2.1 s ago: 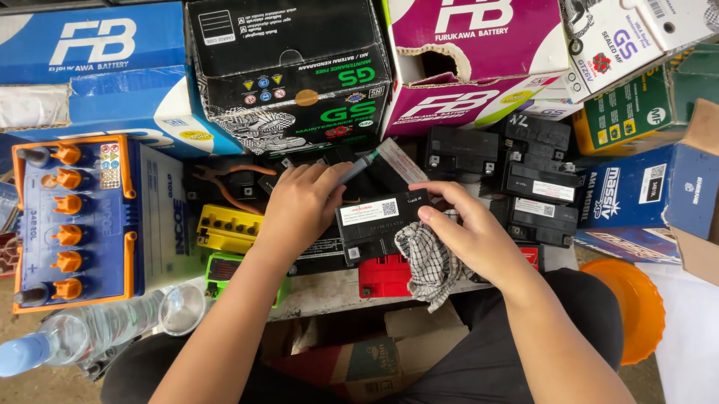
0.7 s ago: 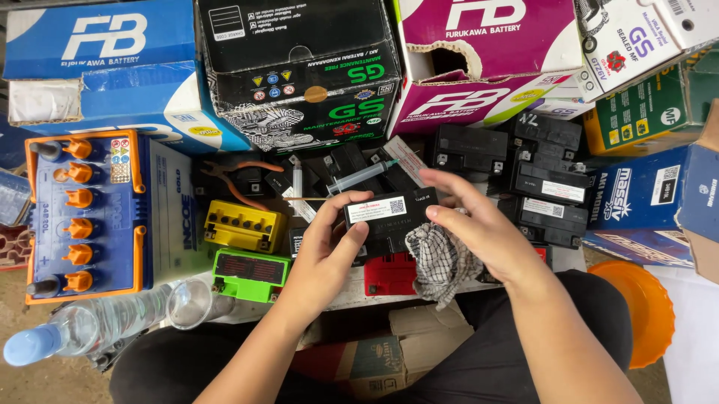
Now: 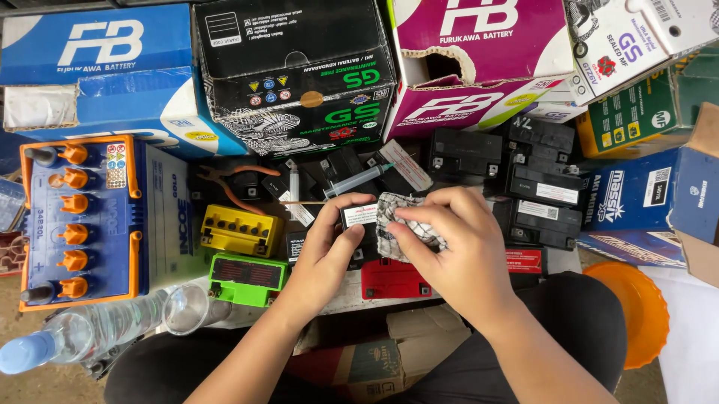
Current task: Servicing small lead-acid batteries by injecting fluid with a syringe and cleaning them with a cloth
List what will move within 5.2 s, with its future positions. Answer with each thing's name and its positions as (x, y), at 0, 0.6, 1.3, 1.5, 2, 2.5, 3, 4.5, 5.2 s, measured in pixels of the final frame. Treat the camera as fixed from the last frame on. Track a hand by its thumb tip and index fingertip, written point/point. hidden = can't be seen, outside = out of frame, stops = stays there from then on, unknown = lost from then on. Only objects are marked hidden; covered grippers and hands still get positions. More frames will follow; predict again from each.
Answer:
black-and-white checkered cloth: (404, 224) (403, 231) (419, 227) (463, 217) (553, 196) (417, 242) (382, 267) (308, 240) (307, 238)
black battery with white QR label: (373, 229) (370, 228) (381, 229) (389, 228) (391, 228) (396, 226) (404, 225) stops
yellow-handled pliers and toothbrush bunch: hidden hidden hidden hidden (451, 231) hidden hidden (451, 229) (488, 201)
left hand: (358, 228)/(368, 199) (357, 228)/(368, 201) (357, 228)/(370, 201) (354, 227)/(368, 195) (355, 229)/(362, 193) (389, 295)/(376, 242) (372, 287)/(367, 251) (303, 236)/(312, 183) (305, 231)/(309, 175)
right hand: (394, 225)/(400, 212) (393, 233)/(395, 222) (415, 220)/(419, 210) (468, 199)/(466, 188) (647, 209)/(669, 170) (433, 274)/(434, 246) (486, 250)/(462, 225) (444, 229)/(466, 189) (486, 213)/(480, 179)

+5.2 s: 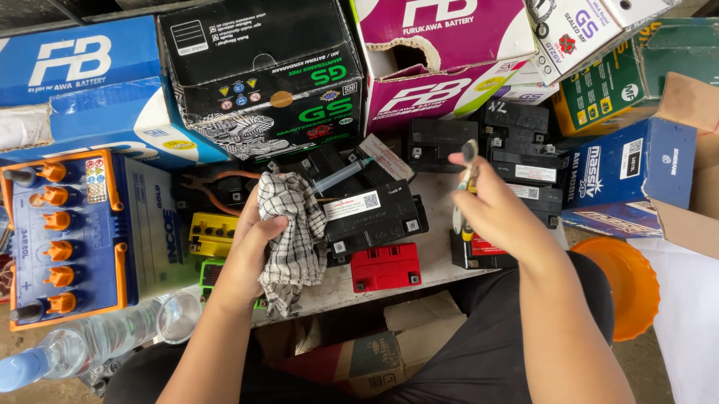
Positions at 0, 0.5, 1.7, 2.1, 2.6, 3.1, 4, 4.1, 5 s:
black-and-white checkered cloth: (292, 238) (291, 236) (292, 235) (293, 235) (293, 234) (266, 252) (367, 240) (359, 228) (394, 249)
black battery with white QR label: (372, 218) (372, 218) (372, 218) (372, 218) (372, 218) (372, 218) (345, 218) (340, 221) (361, 223)
yellow-handled pliers and toothbrush bunch: (467, 189) (547, 168) (524, 169) (522, 162) (519, 161) (522, 173) stops
left hand: (288, 231)/(290, 177) (282, 220)/(285, 172) (283, 218)/(286, 171) (292, 230)/(290, 175) (291, 229)/(288, 175) (256, 254)/(239, 201) (339, 229)/(332, 183) (333, 229)/(334, 184) (338, 226)/(345, 184)
right hand: (466, 200)/(459, 168) (541, 175)/(572, 131) (513, 167)/(546, 155) (511, 159)/(533, 139) (508, 157)/(539, 126) (549, 156)/(603, 126) (358, 244)/(354, 190) (330, 252)/(339, 198) (398, 234)/(390, 194)

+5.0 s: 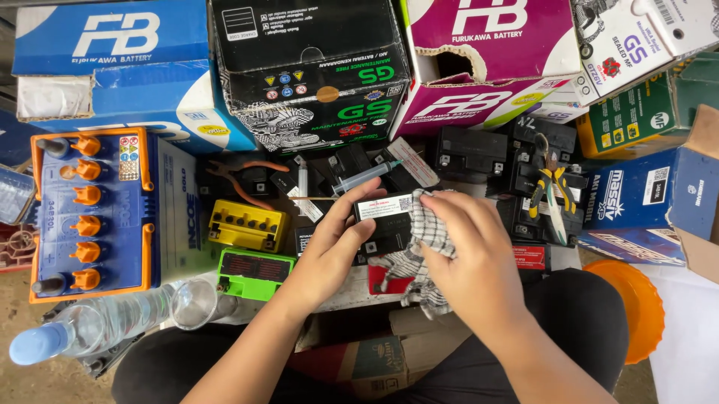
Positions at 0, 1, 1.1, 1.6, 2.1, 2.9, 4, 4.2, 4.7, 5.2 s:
black-and-white checkered cloth: (425, 251) (416, 251) (432, 245) (413, 255) (381, 243) (381, 263) (394, 324) (394, 333) (394, 293) (318, 254)
black battery with white QR label: (391, 222) (384, 224) (394, 222) (386, 223) (406, 210) (403, 214) (402, 220) stops
left hand: (369, 223)/(378, 182) (374, 223)/(385, 190) (374, 223)/(386, 189) (375, 226)/(382, 188) (369, 231)/(386, 191) (372, 224)/(385, 190) (370, 226)/(375, 187) (368, 229)/(360, 176) (400, 335)/(408, 278) (321, 264)/(325, 231)
right hand: (428, 237)/(427, 196) (416, 236)/(422, 199) (437, 225)/(439, 191) (421, 238)/(420, 211) (364, 250)/(378, 210) (390, 268)/(387, 226) (396, 315)/(396, 269) (392, 319)/(387, 276) (409, 327)/(409, 256) (389, 269)/(396, 175)

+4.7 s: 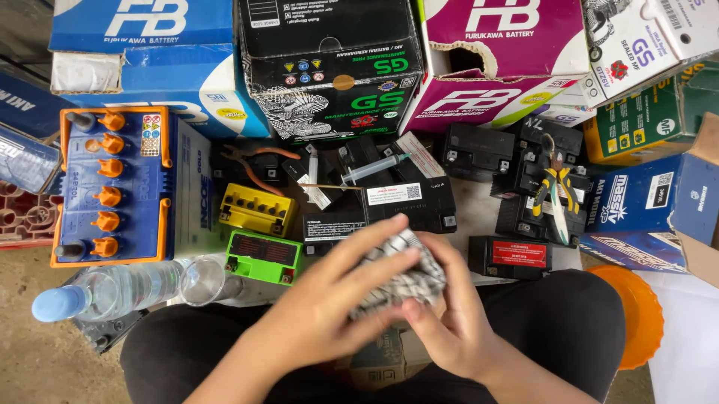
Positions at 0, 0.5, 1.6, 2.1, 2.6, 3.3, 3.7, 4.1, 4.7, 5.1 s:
black-and-white checkered cloth: (399, 273) (324, 240) (323, 236) (323, 234) (324, 232) (321, 233) (327, 231) stops
black battery with white QR label: (410, 206) (410, 206) (503, 192) (494, 197) (482, 204) (484, 203) (492, 204) stops
left hand: (402, 312)/(414, 255) (327, 250)/(332, 218) (341, 246)/(340, 210) (338, 244)/(340, 209) (334, 241)/(339, 207) (334, 224)/(340, 204) (340, 216)/(344, 203) stops
right hand: (412, 305)/(414, 240) (394, 256)/(404, 163) (484, 220)/(521, 170) (476, 226)/(501, 177) (469, 233)/(482, 185) (475, 221)/(486, 182) (480, 175)/(489, 132) (467, 177)/(473, 125) (455, 178)/(474, 131) (471, 176)/(490, 125)

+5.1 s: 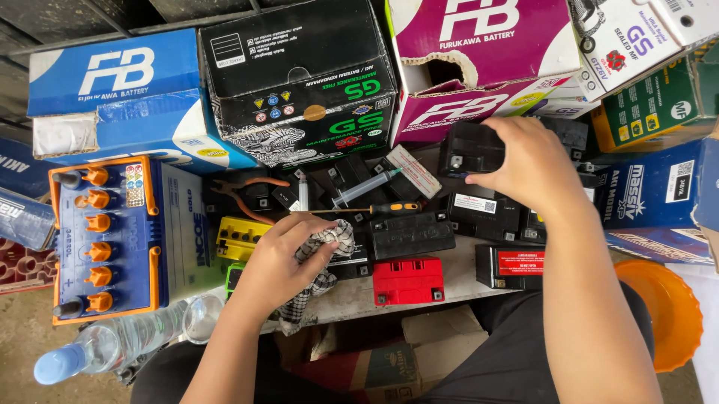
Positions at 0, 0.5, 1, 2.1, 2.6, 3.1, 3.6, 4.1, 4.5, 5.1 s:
black-and-white checkered cloth: (320, 254) (317, 260) (298, 269) (256, 267) (246, 267) (249, 265) (257, 263) (261, 261) (265, 262) (303, 290)
plain black battery: (476, 150) (487, 168) (416, 237) stops
left hand: (332, 244)/(334, 229) (329, 244)/(328, 226) (293, 226)/(291, 213) (224, 221)/(231, 216) (214, 217)/(221, 207) (221, 213)/(236, 203) (230, 210)/(242, 198) (236, 208)/(256, 193) (244, 208)/(262, 191) (286, 244)/(288, 224)
right hand: (468, 181)/(484, 125) (473, 207)/(489, 134) (407, 276)/(405, 202) (405, 275)/(409, 188) (336, 307)/(320, 283) (336, 300)/(316, 271) (335, 292)/(312, 265) (341, 302)/(320, 272) (357, 291)/(337, 264) (360, 351)/(362, 337)

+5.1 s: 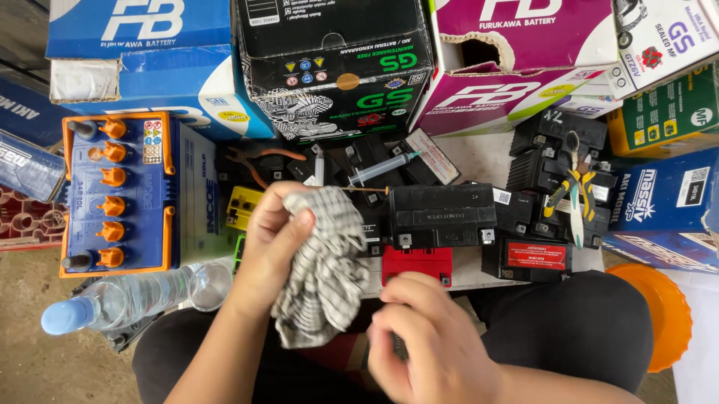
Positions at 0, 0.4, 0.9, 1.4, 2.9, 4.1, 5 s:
black-and-white checkered cloth: (322, 265) (454, 294) (425, 235) (409, 233) (489, 246) (412, 326) (421, 304)
plain black battery: (442, 215) (442, 215) (401, 206) (394, 208) (436, 215) (448, 216) (448, 216)
left hand: (309, 217)/(310, 199) (366, 300)/(409, 251) (403, 217)/(406, 182) (400, 219)/(404, 189) (404, 215)/(415, 179) (401, 220)/(431, 209) (404, 240)/(408, 189)
right hand: (380, 328)/(384, 314) (458, 301)/(492, 272) (423, 213)/(414, 174) (409, 222)/(391, 186) (501, 235)/(487, 186) (415, 323)/(422, 270) (418, 297)/(437, 281)

